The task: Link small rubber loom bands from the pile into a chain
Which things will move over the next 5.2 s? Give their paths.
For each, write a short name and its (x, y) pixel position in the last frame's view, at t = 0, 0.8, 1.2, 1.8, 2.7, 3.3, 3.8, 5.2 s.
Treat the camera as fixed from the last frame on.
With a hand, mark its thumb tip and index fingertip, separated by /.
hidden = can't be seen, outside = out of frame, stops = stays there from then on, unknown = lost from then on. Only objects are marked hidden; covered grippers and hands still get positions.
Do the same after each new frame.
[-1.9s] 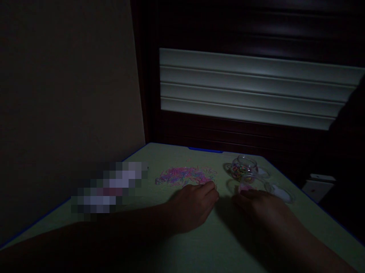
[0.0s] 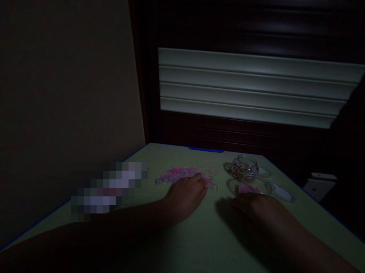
small rubber loom band: hidden hidden hidden hidden (223, 192) (226, 197) (226, 197) (258, 179)
left hand: (206, 188)/(203, 191) (205, 186)/(204, 189) (202, 185)/(202, 190) (196, 188)/(203, 185) (212, 199)/(218, 197) (214, 202)/(219, 200) (214, 201)/(218, 200) (212, 200)/(216, 200)
right hand: (240, 209)/(236, 218) (240, 210)/(237, 218) (240, 210)/(238, 220) (239, 209)/(237, 218) (242, 206)/(227, 196) (245, 208)/(234, 211) (244, 207)/(237, 214) (277, 191)/(266, 191)

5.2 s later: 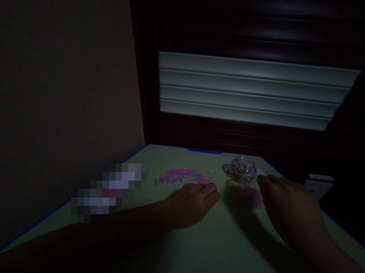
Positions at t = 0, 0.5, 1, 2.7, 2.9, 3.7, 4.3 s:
left hand: (210, 200)/(215, 200) (211, 200)/(214, 201) (209, 197)/(212, 197) (205, 184)/(205, 187) unknown
right hand: (273, 191)/(264, 191) (272, 192)/(262, 191) (250, 198)/(240, 199) (232, 217)/(232, 225) (233, 216)/(231, 224) (232, 210)/(232, 219) (238, 200)/(231, 203)

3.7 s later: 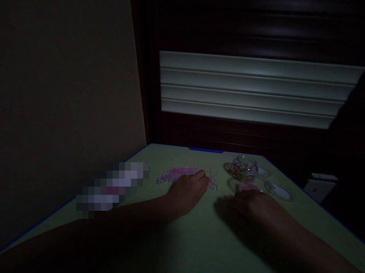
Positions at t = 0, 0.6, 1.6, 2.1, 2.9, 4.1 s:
small rubber loom band: hidden (224, 189) (224, 195) (224, 193) (230, 192) (257, 178)
left hand: (207, 184)/(206, 186) (212, 194)/(216, 193) (215, 199)/(216, 200) stops
right hand: (233, 208)/(234, 217) (240, 199)/(233, 201) (240, 204)/(235, 211) (242, 203)/(230, 204) (245, 201)/(234, 202) (274, 190)/(265, 190)

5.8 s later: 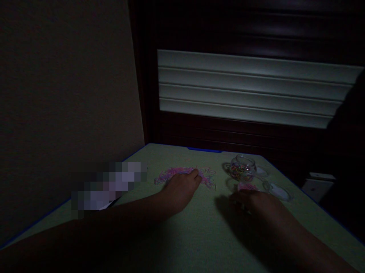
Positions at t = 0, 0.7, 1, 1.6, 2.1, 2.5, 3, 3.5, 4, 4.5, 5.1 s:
small rubber loom band: hidden hidden hidden hidden hidden hidden (209, 184) (223, 195) (222, 197) (224, 198) (231, 196)
left hand: (191, 183)/(197, 183) (190, 181)/(200, 176) (191, 180)/(197, 180) (190, 180)/(196, 180) (197, 182)/(197, 181) (199, 182)/(199, 182) (203, 188)/(206, 188) (215, 198)/(214, 198) (215, 198)/(216, 200) (217, 201)/(218, 202) (217, 202)/(218, 202)
right hand: (239, 206)/(236, 215) (237, 205)/(236, 214) (237, 205)/(235, 214) (236, 205)/(237, 216) (236, 205)/(236, 214) (236, 204)/(235, 214) (236, 204)/(236, 213) (238, 202)/(235, 208) (236, 205)/(232, 209) (240, 206)/(234, 211) (240, 201)/(235, 206)

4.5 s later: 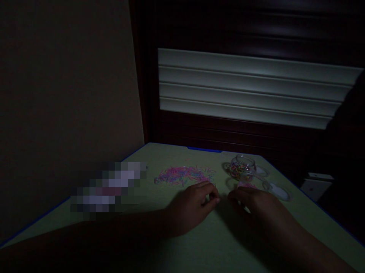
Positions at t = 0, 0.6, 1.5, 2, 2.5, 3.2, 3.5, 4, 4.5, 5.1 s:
small rubber loom band: (224, 198) (231, 195) (257, 179) hidden hidden hidden hidden hidden hidden hidden
small rubber loom band: hidden hidden hidden hidden hidden hidden hidden hidden (211, 190) (223, 198)
left hand: (217, 201)/(218, 202) (217, 201)/(218, 201) (216, 200)/(217, 203) (216, 201)/(217, 203) (213, 198)/(214, 200) (194, 185)/(193, 188) (196, 184)/(193, 187) (194, 183)/(192, 187) (209, 194)/(206, 197) (214, 200)/(213, 202)
right hand: (240, 206)/(234, 210) (240, 200)/(235, 206) (273, 190)/(263, 190) (245, 198)/(240, 204) (241, 207)/(236, 213) (238, 205)/(236, 212) (239, 207)/(235, 211) (241, 206)/(236, 214) (241, 205)/(235, 210) (235, 203)/(232, 209)

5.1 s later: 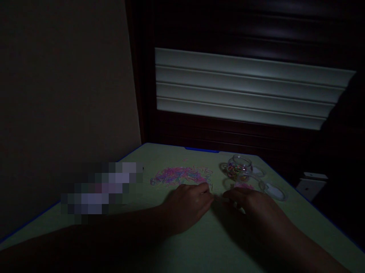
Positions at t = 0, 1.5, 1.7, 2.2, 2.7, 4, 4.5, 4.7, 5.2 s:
small rubber loom band: (218, 199) (219, 198) (219, 197) (227, 191) (247, 179) hidden hidden hidden hidden
left hand: (210, 201)/(209, 203) (211, 203)/(212, 202) (211, 203)/(212, 202) (210, 201)/(210, 202) (209, 201)/(209, 203) (210, 202)/(208, 204) (204, 196)/(202, 198) (192, 180)/(191, 183) (186, 178)/(189, 180)
right hand: (230, 204)/(228, 210) (231, 203)/(229, 211) (232, 203)/(226, 208) (236, 196)/(231, 199) (258, 187)/(254, 189) (235, 200)/(232, 204) (233, 207)/(232, 216) stops

